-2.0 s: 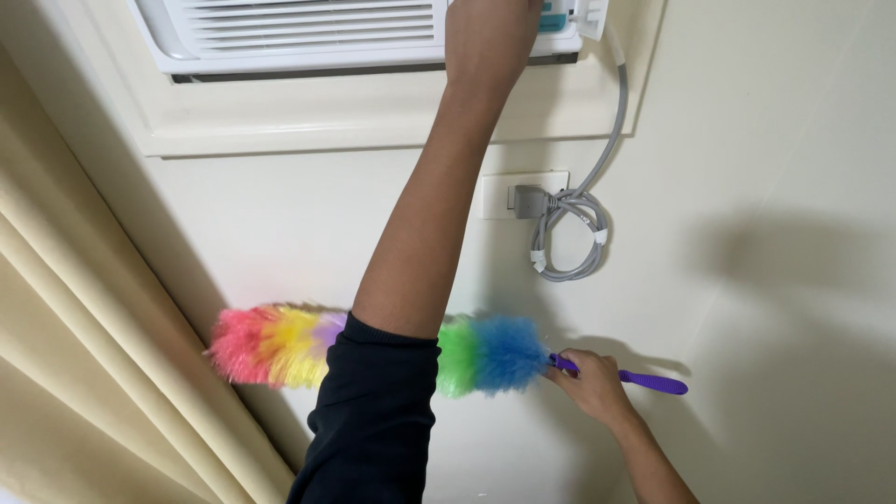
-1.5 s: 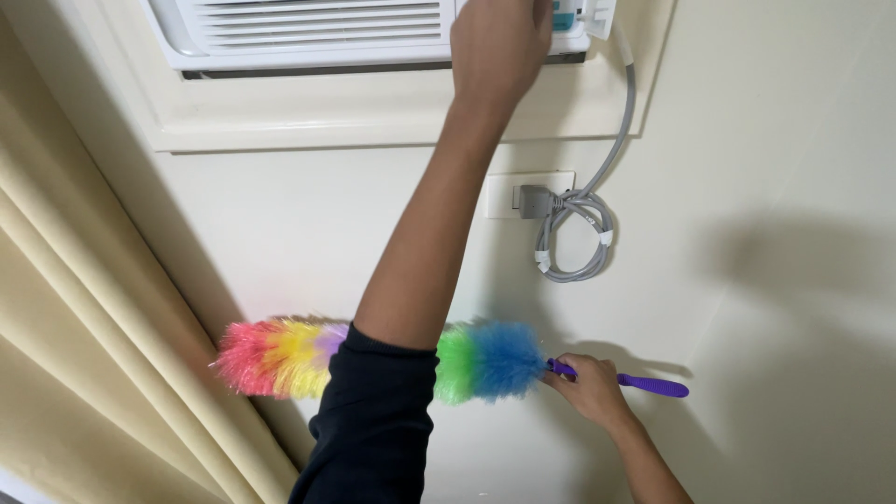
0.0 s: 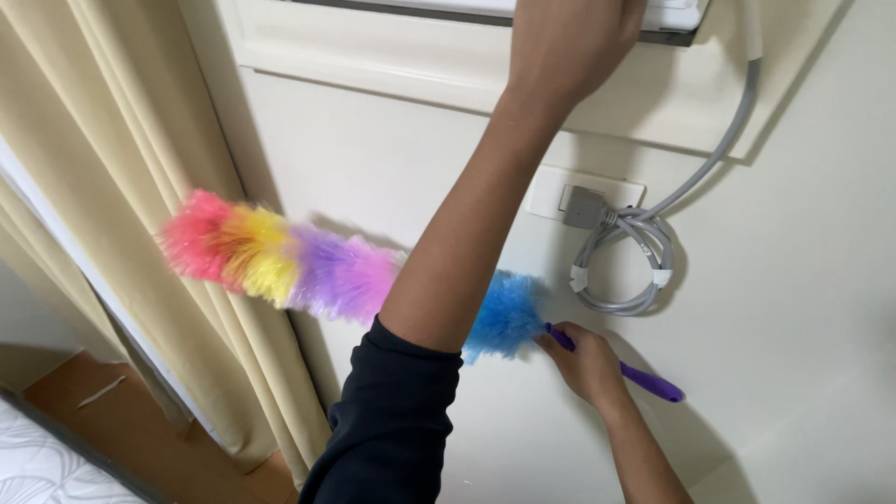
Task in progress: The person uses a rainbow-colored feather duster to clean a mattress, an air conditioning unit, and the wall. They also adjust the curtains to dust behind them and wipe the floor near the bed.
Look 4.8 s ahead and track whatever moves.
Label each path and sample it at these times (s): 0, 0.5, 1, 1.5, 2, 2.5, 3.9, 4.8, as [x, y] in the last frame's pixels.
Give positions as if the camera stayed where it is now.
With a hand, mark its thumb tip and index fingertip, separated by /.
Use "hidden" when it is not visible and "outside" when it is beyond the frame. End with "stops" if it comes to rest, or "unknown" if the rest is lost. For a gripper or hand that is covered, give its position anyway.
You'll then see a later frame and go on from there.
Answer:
rainbow feather duster: [392, 287] [374, 327] [369, 303] [368, 277] [301, 343] [190, 114] [174, 311] [129, 185]
beige curtain panel: [140, 196] [140, 196] [140, 196] [140, 196] [140, 196] [168, 259] [276, 275] [276, 275]
right hand: [537, 340]/[550, 343] [519, 364]/[536, 364] [500, 370]/[519, 377] [475, 349]/[476, 356] [401, 414]/[405, 411] [277, 210]/[268, 177] [265, 363]/[256, 343] [137, 210]/[132, 190]

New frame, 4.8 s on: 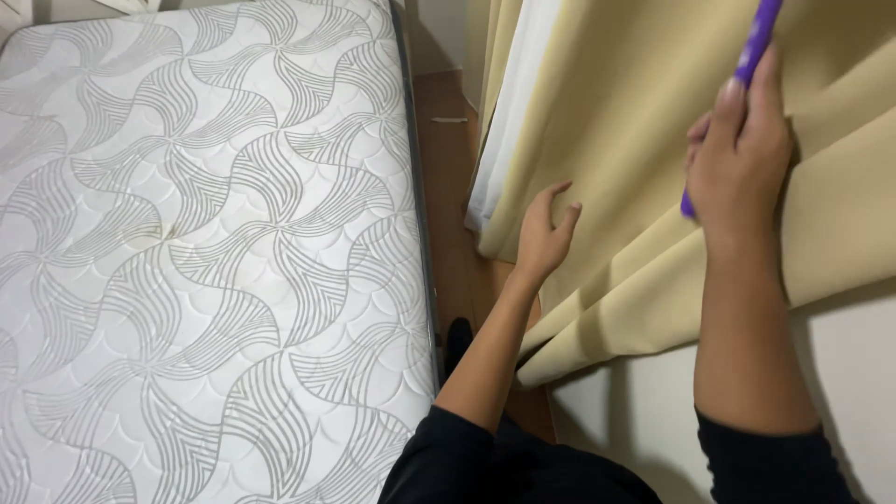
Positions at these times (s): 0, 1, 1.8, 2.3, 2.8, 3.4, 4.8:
rainbow feather duster: [756, 42] outside outside outside outside outside outside
beige curtain panel: [490, 56] [490, 56] [490, 56] outside outside stops
white sheer curtain: [515, 105] [515, 105] [515, 105] outside outside outside outside
left hand: [571, 207]/[560, 185] [438, 44]/[433, 34] outside [515, 7]/[517, 0] outside outside outside
right hand: [715, 102]/[743, 52] outside outside outside outside [544, 48]/[552, 46] [564, 43]/[569, 37]

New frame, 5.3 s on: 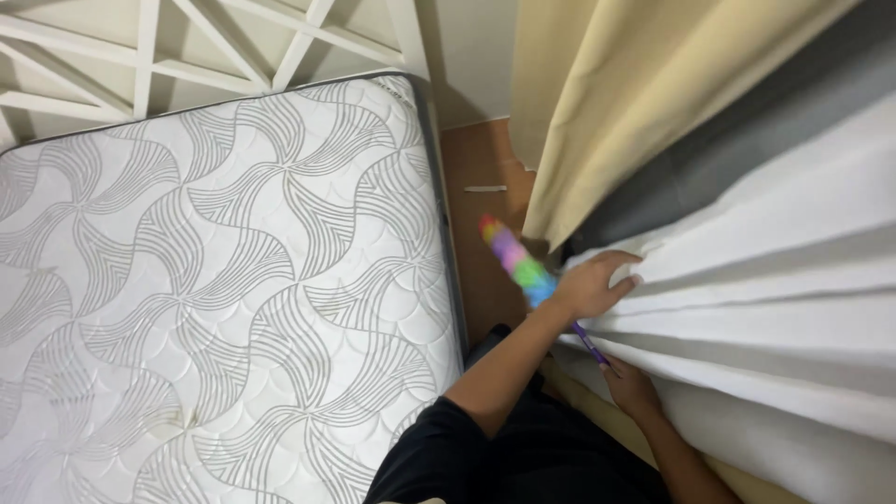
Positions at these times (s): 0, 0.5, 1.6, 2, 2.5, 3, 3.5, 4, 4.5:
rainbow feather duster: [532, 277] [390, 218] [365, 172] stops
beige curtain panel: [644, 98] [644, 98] outside outside outside outside outside outside outside
white sheer curtain: [756, 301] [692, 325] outside outside outside stops
left hand: [634, 278]/[637, 257] [416, 341]/[400, 309] unknown
right hand: [600, 364]/[600, 351] [461, 394]/[455, 378] unknown

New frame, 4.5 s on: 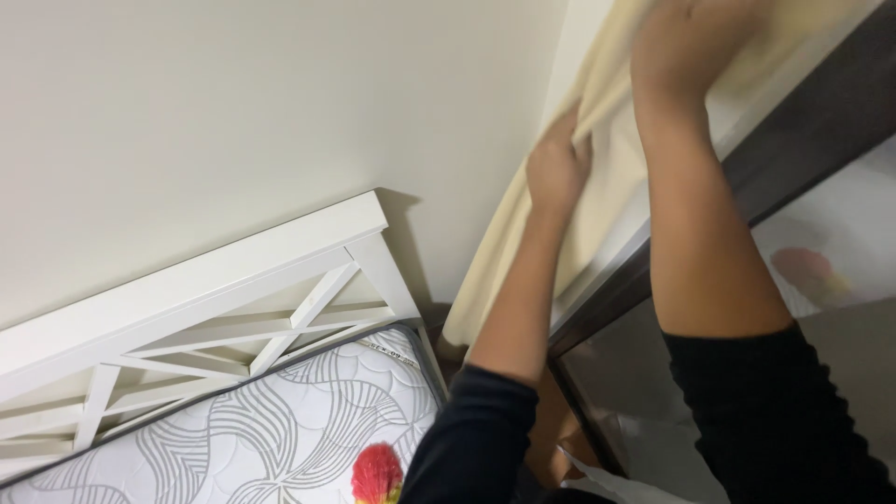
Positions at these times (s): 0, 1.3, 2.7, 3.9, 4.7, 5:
beige curtain panel: [588, 182] [654, 357] [487, 283] outside hidden hidden
left hand: [586, 138]/[577, 98] [756, 417]/[733, 399] [662, 316]/[673, 305] unknown
right hand: outside outside [708, 317]/[730, 293] unknown

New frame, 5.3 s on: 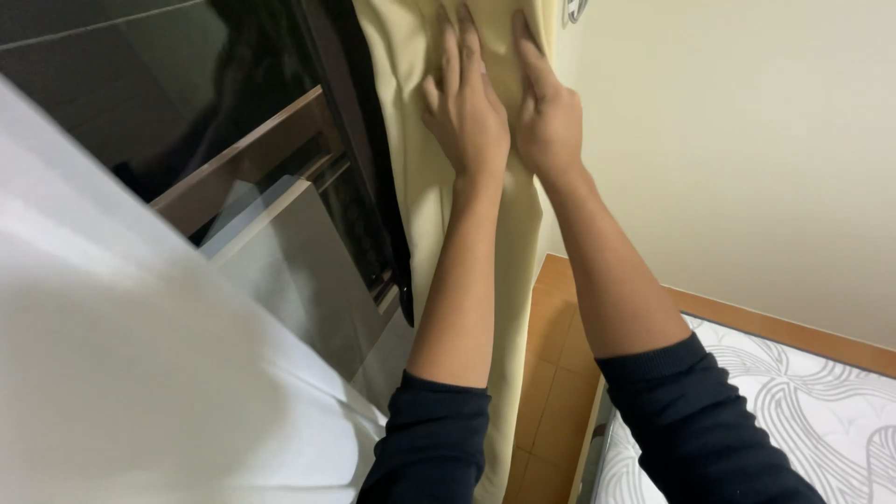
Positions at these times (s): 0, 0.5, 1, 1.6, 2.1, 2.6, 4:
beige curtain panel: [469, 210] [479, 179] [478, 259] [478, 259] [478, 259] [478, 259] hidden
left hand: [479, 68]/[461, 19] [506, 164]/[465, 158] [498, 442]/[472, 430] outside/[500, 472] [507, 449]/[506, 433] [650, 396]/[646, 390] [700, 297]/[706, 300]
right hand: [535, 77]/[522, 30] [520, 163]/[583, 130] [511, 393]/[540, 367] [484, 428]/[507, 406] outside outside [716, 422]/[699, 416]

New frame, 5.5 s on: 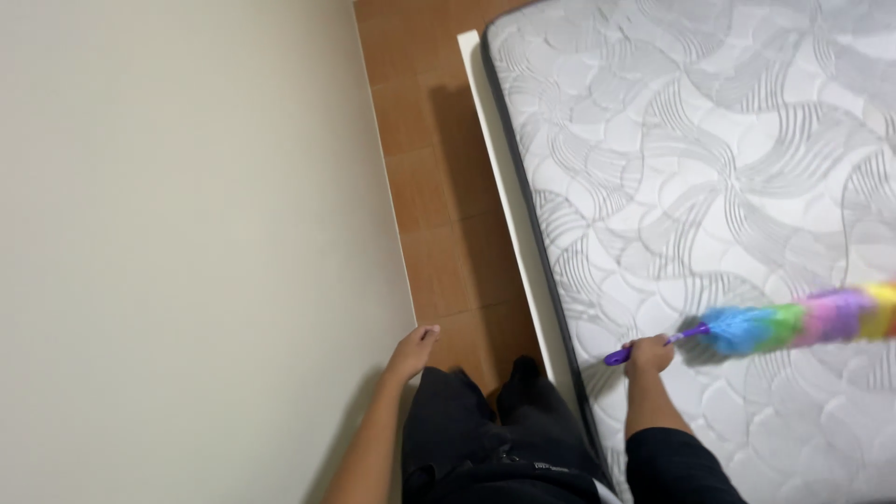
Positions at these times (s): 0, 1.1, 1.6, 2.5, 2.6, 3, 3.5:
rainbow feather duster: [777, 326] outside outside outside outside outside outside
left hand: [435, 325]/[434, 327] [406, 28]/[408, 38] outside outside outside outside outside
right hand: [662, 332]/[650, 334] [477, 53]/[479, 64] outside outside outside outside outside

